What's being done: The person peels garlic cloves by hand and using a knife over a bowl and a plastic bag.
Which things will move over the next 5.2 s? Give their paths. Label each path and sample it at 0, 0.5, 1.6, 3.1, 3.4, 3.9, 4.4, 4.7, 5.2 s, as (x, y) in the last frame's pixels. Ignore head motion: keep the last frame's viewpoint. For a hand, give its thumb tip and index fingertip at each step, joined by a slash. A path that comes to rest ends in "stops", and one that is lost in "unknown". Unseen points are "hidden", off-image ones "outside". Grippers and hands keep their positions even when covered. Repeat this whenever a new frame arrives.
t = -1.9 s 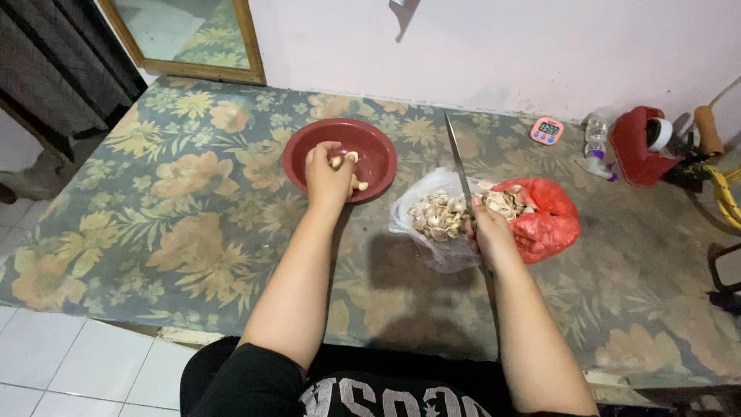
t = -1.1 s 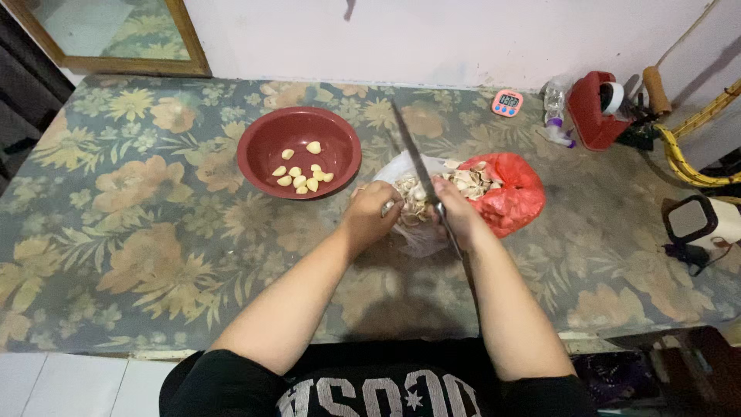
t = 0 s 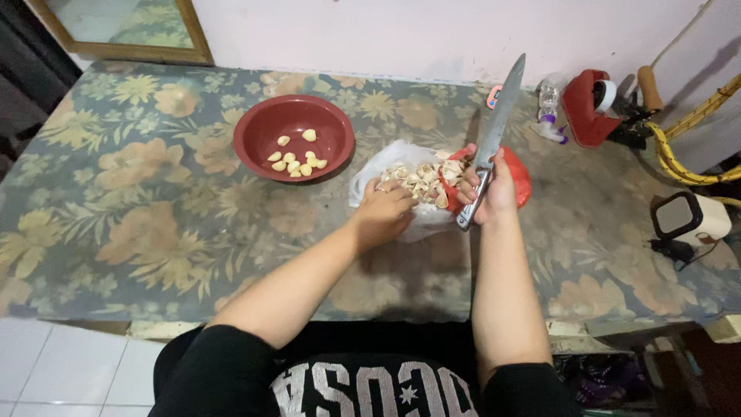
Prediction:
large kitchen knife: (492, 139) (463, 132) (415, 159) (392, 158) (392, 160) (378, 166) (386, 167) stops
left hand: (408, 219)/(416, 205) (408, 191)/(410, 190) (394, 190)/(390, 176) (390, 182)/(389, 167) (388, 181)/(388, 169) (385, 180)/(393, 167) (390, 183)/(389, 183) (391, 183)/(388, 183) (391, 190)/(391, 180)
right hand: (503, 150)/(470, 148) (472, 144)/(445, 141) (399, 189)/(402, 190) (414, 184)/(402, 175) (412, 186)/(403, 166) (407, 195)/(396, 181) stops

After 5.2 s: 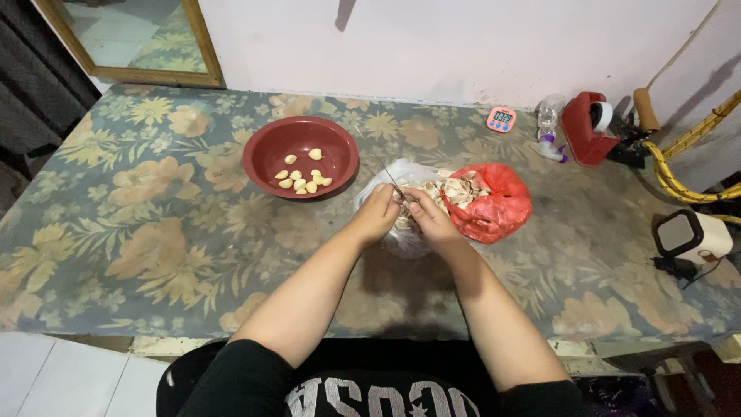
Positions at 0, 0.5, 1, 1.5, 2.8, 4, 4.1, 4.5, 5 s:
large kitchen knife: (395, 183) (397, 178) (417, 175) (416, 175) (422, 174) (413, 181) (410, 181) stops
left hand: (395, 203)/(395, 193) (404, 207)/(401, 199) (408, 205)/(408, 202) (402, 199)/(398, 210) (403, 205)/(405, 208) (400, 201)/(405, 195) stops
right hand: (413, 204)/(403, 192) (414, 203)/(407, 198) (433, 190)/(419, 201) (431, 192)/(422, 201) (433, 187)/(424, 196) (425, 191)/(413, 203) (423, 192)/(411, 204) (423, 194)/(412, 208) (420, 196)/(407, 200)

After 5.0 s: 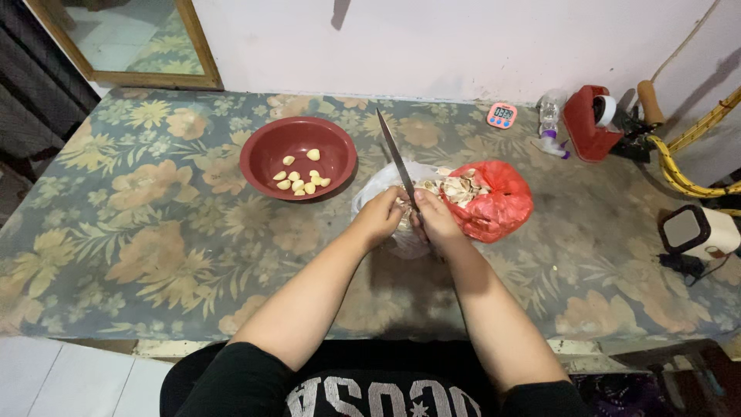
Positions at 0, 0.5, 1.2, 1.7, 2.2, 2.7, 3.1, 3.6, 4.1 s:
large kitchen knife: (405, 178) (407, 175) (444, 164) (476, 158) (467, 159) (411, 180) (399, 179) (392, 185) (394, 184)
garlic clove: (404, 199) (392, 191) (318, 161) (305, 163) stops
garlic clove: hidden hidden hidden hidden (426, 219) (387, 185) (397, 192) stops
left hand: (399, 207)/(404, 196) (395, 195)/(391, 185) (327, 157)/(321, 151) (418, 235)/(422, 226) (422, 231)/(427, 214) (395, 191)/(389, 181) (399, 199)/(392, 188) (394, 196)/(392, 177) (394, 196)/(395, 189)
right hand: (420, 193)/(407, 197) (421, 191)/(411, 198) (455, 174)/(439, 206) (484, 174)/(457, 168) (477, 172)/(453, 173) (433, 193)/(415, 191) (420, 199)/(404, 193) (411, 205)/(407, 187) (411, 205)/(409, 184)

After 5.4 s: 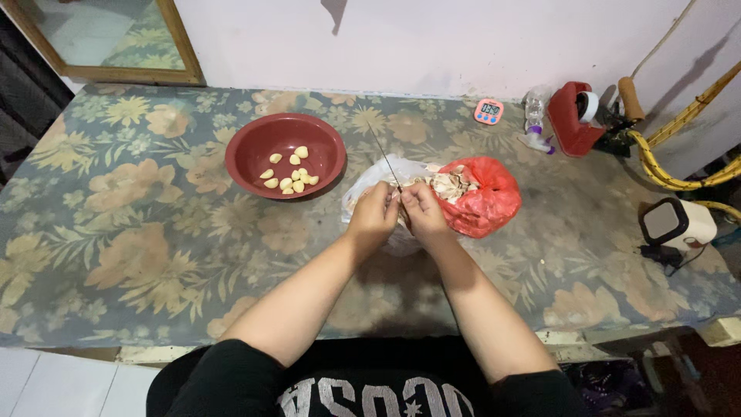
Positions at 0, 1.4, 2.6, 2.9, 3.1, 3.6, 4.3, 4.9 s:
large kitchen knife: (394, 176) (405, 170) (400, 173) (403, 170) (408, 169) (411, 167) (420, 162) (408, 168)
left hand: (397, 198)/(392, 194) (395, 199)/(397, 191) (400, 203)/(393, 201) (405, 206)/(410, 207) (403, 202)/(405, 197) (398, 202)/(391, 178) (394, 199)/(403, 188) (391, 191)/(393, 182)
right hand: (407, 194)/(405, 199) (422, 185)/(407, 198) (414, 191)/(408, 197) (418, 182)/(404, 193) (420, 181)/(407, 193) (423, 180)/(411, 191) (430, 184)/(419, 192) (421, 185)/(403, 186)

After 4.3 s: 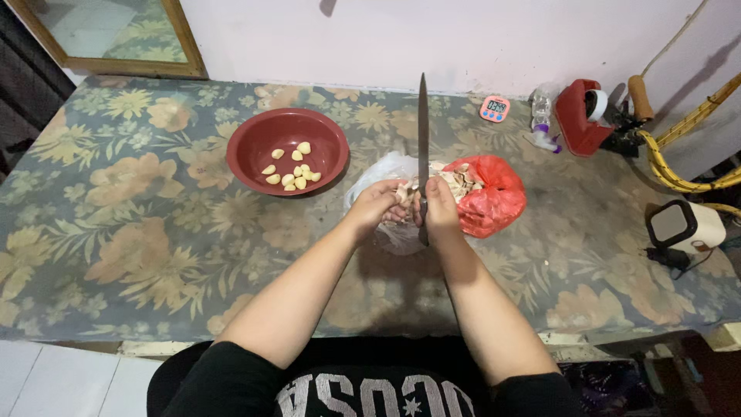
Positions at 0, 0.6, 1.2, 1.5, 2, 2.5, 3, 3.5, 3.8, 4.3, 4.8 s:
large kitchen knife: (424, 160) (411, 165) (410, 167) (418, 166) (406, 172) (407, 171) (410, 167) (399, 175) (407, 176) (386, 181) (386, 183)
garlic clove: (403, 192) (398, 184) (402, 187) (396, 187) (399, 185) (399, 184) (398, 188) (376, 171) (379, 173) (395, 179) (401, 186)
left hand: (397, 197)/(406, 185) (393, 188)/(396, 179) (399, 195)/(399, 183) (395, 193)/(396, 181) (394, 189)/(398, 181) (399, 194)/(395, 180) (401, 196)/(392, 186) (383, 177)/(378, 167) (385, 180)/(384, 169) (390, 188)/(389, 170) (398, 192)/(400, 184)
right hand: (434, 181)/(422, 190) (425, 183)/(406, 184) (423, 186)/(412, 171) (430, 184)/(415, 172) (423, 189)/(404, 188) (425, 186)/(410, 184) (427, 182)/(410, 191) (417, 188)/(420, 181) (418, 191)/(419, 169) (407, 201)/(403, 179) (406, 203)/(402, 183)

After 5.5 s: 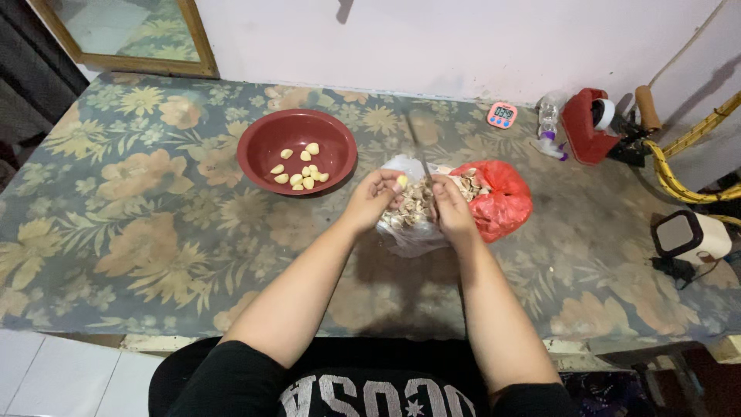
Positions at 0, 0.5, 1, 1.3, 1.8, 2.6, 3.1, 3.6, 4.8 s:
large kitchen knife: (426, 171) (416, 172) (469, 158) (462, 167) (419, 184) (432, 163) (403, 185) (388, 181) (395, 182)
garlic clove: (402, 181) (355, 149) (320, 156) stops
unpeeled garlic clove: hidden hidden hidden hidden hidden (413, 200) (392, 182) (401, 186) (409, 191)
left hand: (399, 185)/(402, 177) (358, 163)/(352, 142) (405, 205)/(405, 183) (413, 234)/(414, 209) (411, 244)/(413, 201) (419, 208)/(415, 194) (393, 186)/(395, 172) (396, 191)/(399, 178) (398, 193)/(398, 187)
right hand: (438, 186)/(426, 180) (429, 192)/(429, 174) (483, 165)/(454, 190) (440, 191)/(459, 175) (429, 216)/(448, 173) (418, 197)/(427, 168) (426, 195)/(407, 188) (414, 204)/(409, 184) (408, 205)/(416, 183)

